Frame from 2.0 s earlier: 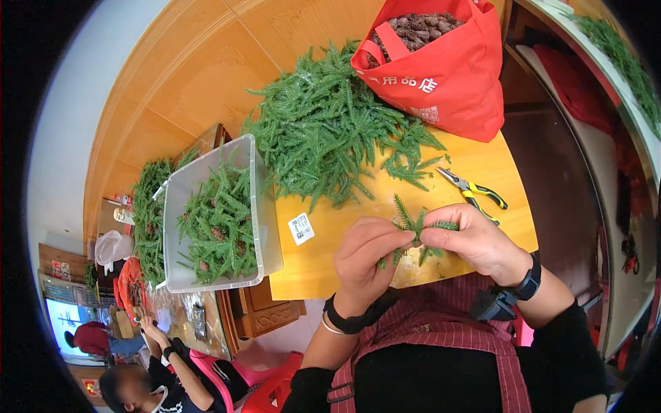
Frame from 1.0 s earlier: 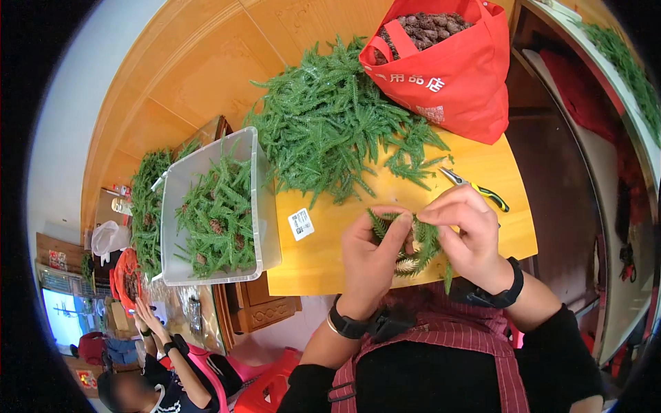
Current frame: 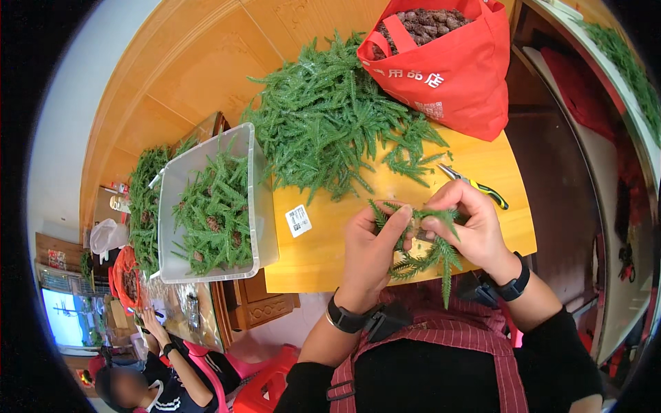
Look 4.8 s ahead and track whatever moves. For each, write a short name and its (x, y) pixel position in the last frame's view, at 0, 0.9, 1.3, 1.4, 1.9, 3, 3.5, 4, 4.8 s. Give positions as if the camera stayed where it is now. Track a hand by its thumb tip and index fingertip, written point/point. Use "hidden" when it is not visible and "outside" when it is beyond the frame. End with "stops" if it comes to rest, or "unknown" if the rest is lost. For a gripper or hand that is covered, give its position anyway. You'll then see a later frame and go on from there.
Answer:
small green pine sprig wreath: (419, 239) (439, 229) (426, 220) (414, 218) (389, 209) (388, 220) (386, 231) (364, 228) (328, 211)
yellow and black pliers: (469, 184) (469, 184) (469, 184) (466, 185) (479, 189) (413, 215) (407, 223) (433, 185) (441, 190)
left hand: (404, 208)/(406, 210) (411, 237)/(417, 194) (402, 225)/(405, 213) (396, 218)/(397, 209) (385, 211)/(383, 201) (390, 223)/(384, 213) (382, 225)/(382, 219) (363, 220)/(360, 221) (404, 234)/(401, 232)
right hand: (427, 226)/(434, 209) (433, 204)/(410, 196) (439, 216)/(433, 205) (466, 200)/(469, 186) (494, 209)/(497, 204) (431, 252)/(432, 242) (424, 252)/(434, 243) (438, 215)/(451, 221) (477, 165)/(480, 157)

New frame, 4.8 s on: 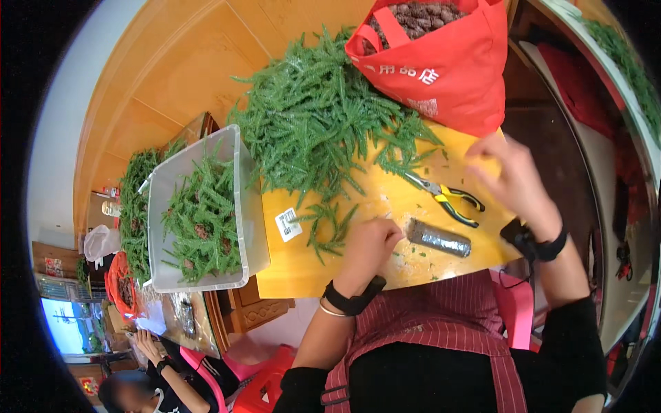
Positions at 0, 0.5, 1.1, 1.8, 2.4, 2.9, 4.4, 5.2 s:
thin piece of wire: hidden (390, 227) (378, 232) (373, 242) (377, 245) (386, 235) hidden (374, 226)
handful of brown pine cones: hidden hidden hidden (420, 32) (356, 163) (367, 180) stops
handful of brown pine cones: hidden hidden hidden hidden hidden hidden outside (371, 148)
left hand: (399, 236)/(395, 234) (372, 228)/(369, 228) (347, 224)/(342, 227) (341, 228)/(337, 230) (352, 229)/(347, 232) (381, 221)/(379, 224) (384, 226)/(381, 229) (336, 216)/(339, 217)
right hand: (476, 166)/(479, 157) (424, 60)/(405, 38) (418, 80)/(397, 60) (417, 41)/(405, 31) (369, 173)/(348, 158) (354, 181)/(335, 142) (429, 8)/outside (377, 219)/(357, 208)

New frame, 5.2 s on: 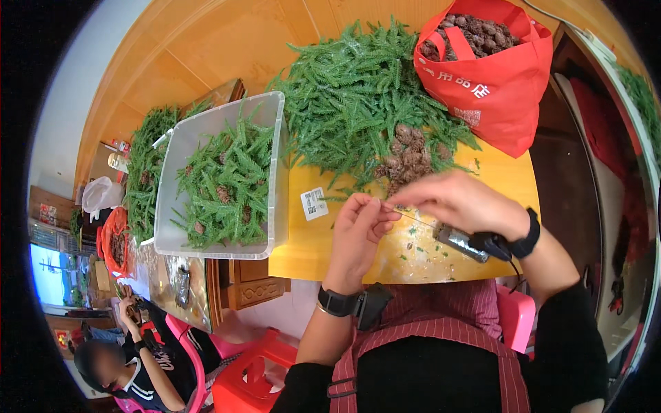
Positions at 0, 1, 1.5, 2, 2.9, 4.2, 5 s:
thin piece of wire: (411, 217) (478, 215) (467, 221) (471, 219) (462, 225) (440, 230) hidden
single small brown pine cone: hidden (447, 209) (455, 219) (460, 224) (454, 233) (455, 242) (450, 257)
left hand: (375, 201)/(377, 203) (453, 224)/(441, 198) (461, 238)/(451, 205) (451, 230)/(454, 212) (436, 227)/(453, 217) (444, 241)/(454, 232) (446, 256)/(459, 250)
right hand: (419, 209)/(402, 196) (498, 211)/(496, 207) (477, 224)/(481, 219) (477, 224)/(482, 218) (467, 234)/(469, 229) (469, 240)/(477, 235) (469, 261)/(457, 243)

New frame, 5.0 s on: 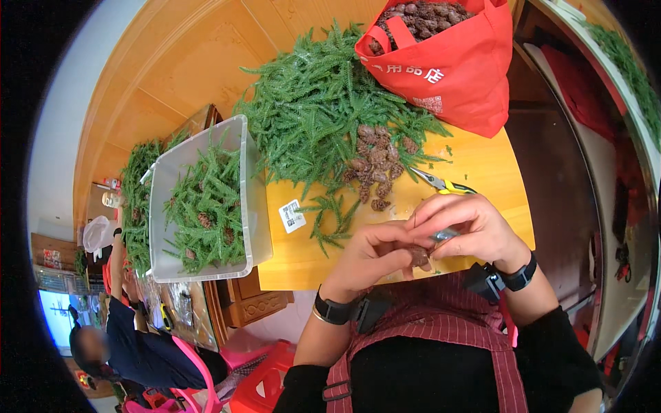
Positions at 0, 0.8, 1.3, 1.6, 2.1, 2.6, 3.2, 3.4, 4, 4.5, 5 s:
thin piece of wire: hidden (424, 246) (424, 241) (423, 239) (423, 237) (424, 241) (419, 233) (412, 222) hidden hidden (422, 229)
single small brown pine cone: (417, 255) (422, 255) (426, 255) (428, 254) (428, 251) (425, 255) (425, 251) (419, 248) (425, 257) (425, 254) (422, 239)
left hand: (414, 254)/(428, 246) (418, 256)/(432, 245) (421, 253)/(436, 241) (420, 251)/(435, 238) (421, 247)/(434, 234) (415, 245)/(434, 239) (414, 240)/(428, 234) (408, 238)/(424, 233) (418, 246)/(432, 248) (420, 258)/(428, 241) (425, 253)/(415, 227)
right hand: (436, 257)/(420, 240) (425, 227)/(421, 223) (426, 217)/(422, 218) (426, 215)/(423, 213) (428, 213)/(426, 210) (422, 219)/(419, 217) (426, 215)/(416, 206) (437, 252)/(416, 216) (434, 262)/(434, 244) (434, 251)/(433, 243) (430, 243)/(436, 238)

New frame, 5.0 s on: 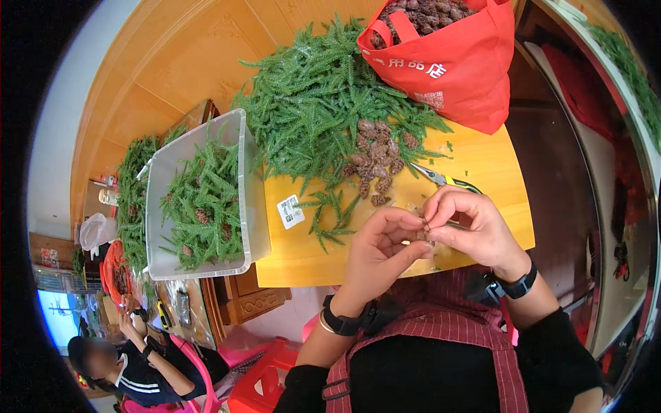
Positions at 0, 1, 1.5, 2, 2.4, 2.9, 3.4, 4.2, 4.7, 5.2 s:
yellow and black pliers: (443, 182) (443, 182) (443, 182) (446, 182) (456, 186) (474, 216) (472, 223) (472, 227) stops
thin piece of wire: (424, 225) (430, 212) (431, 213) (420, 205) (406, 203) (411, 198) (415, 200) (417, 204) (421, 203) (422, 199)
single small brown pine cone: (424, 235) (431, 229) (432, 228) (419, 223) (406, 223) (411, 218) (412, 220) (411, 222) (413, 223) (410, 218)
left hand: (427, 250)/(418, 223) (424, 229)/(426, 215) (426, 235)/(424, 223) (417, 236)/(412, 222) (403, 233)/(398, 220) (405, 227)/(400, 213) (408, 229)/(403, 216) (410, 231)/(406, 218) (401, 211)/(412, 205) (415, 225)/(406, 208)
right hand: (434, 239)/(439, 234) (439, 234)/(442, 221) (438, 236)/(446, 229) (459, 210)/(463, 185) (479, 202)/(484, 193) (486, 249)/(492, 237) (480, 250)/(487, 239) (478, 250)/(489, 242) (477, 249)/(487, 242) (473, 247)/(483, 243)

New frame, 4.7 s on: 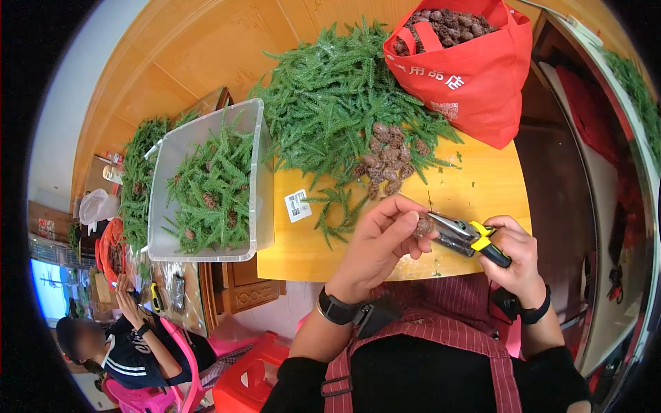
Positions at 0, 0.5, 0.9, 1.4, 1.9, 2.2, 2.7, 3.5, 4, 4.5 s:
small green pine sprig wreath: (337, 210) (337, 210) (337, 210) (337, 210) (337, 210) (337, 210) (337, 210) (337, 210) (340, 202) (388, 214)
yellow and black pliers: (476, 235) (474, 236) (471, 236) (470, 233) (480, 197) (470, 193) (460, 193) stops
thin piece of wire: (430, 208) (432, 203) (432, 200) (425, 197) (406, 188) (417, 193) (420, 206) hidden hidden hidden
single small brown pine cone: (421, 225) (420, 220) (423, 216) (414, 214) (390, 196) (401, 202) (419, 220) (428, 234) (448, 240) (454, 237)
left hand: (411, 213)/(422, 208) (423, 227)/(417, 210) (420, 224)/(421, 219) (422, 222)/(415, 199) (393, 204)/(383, 185) (405, 211)/(397, 189) (423, 230)/(418, 198) (417, 244)/(418, 210) (349, 221)/(327, 186) (374, 224)/(370, 187)
right hand: (479, 257)/(489, 251) (475, 255)/(485, 252) (472, 261)/(487, 260) (473, 258)/(488, 258) (492, 223)/(497, 218) (486, 216)/(491, 208) (445, 215)/(439, 207) (437, 225)/(437, 219) (454, 219)/(452, 221) (465, 210)/(460, 212)

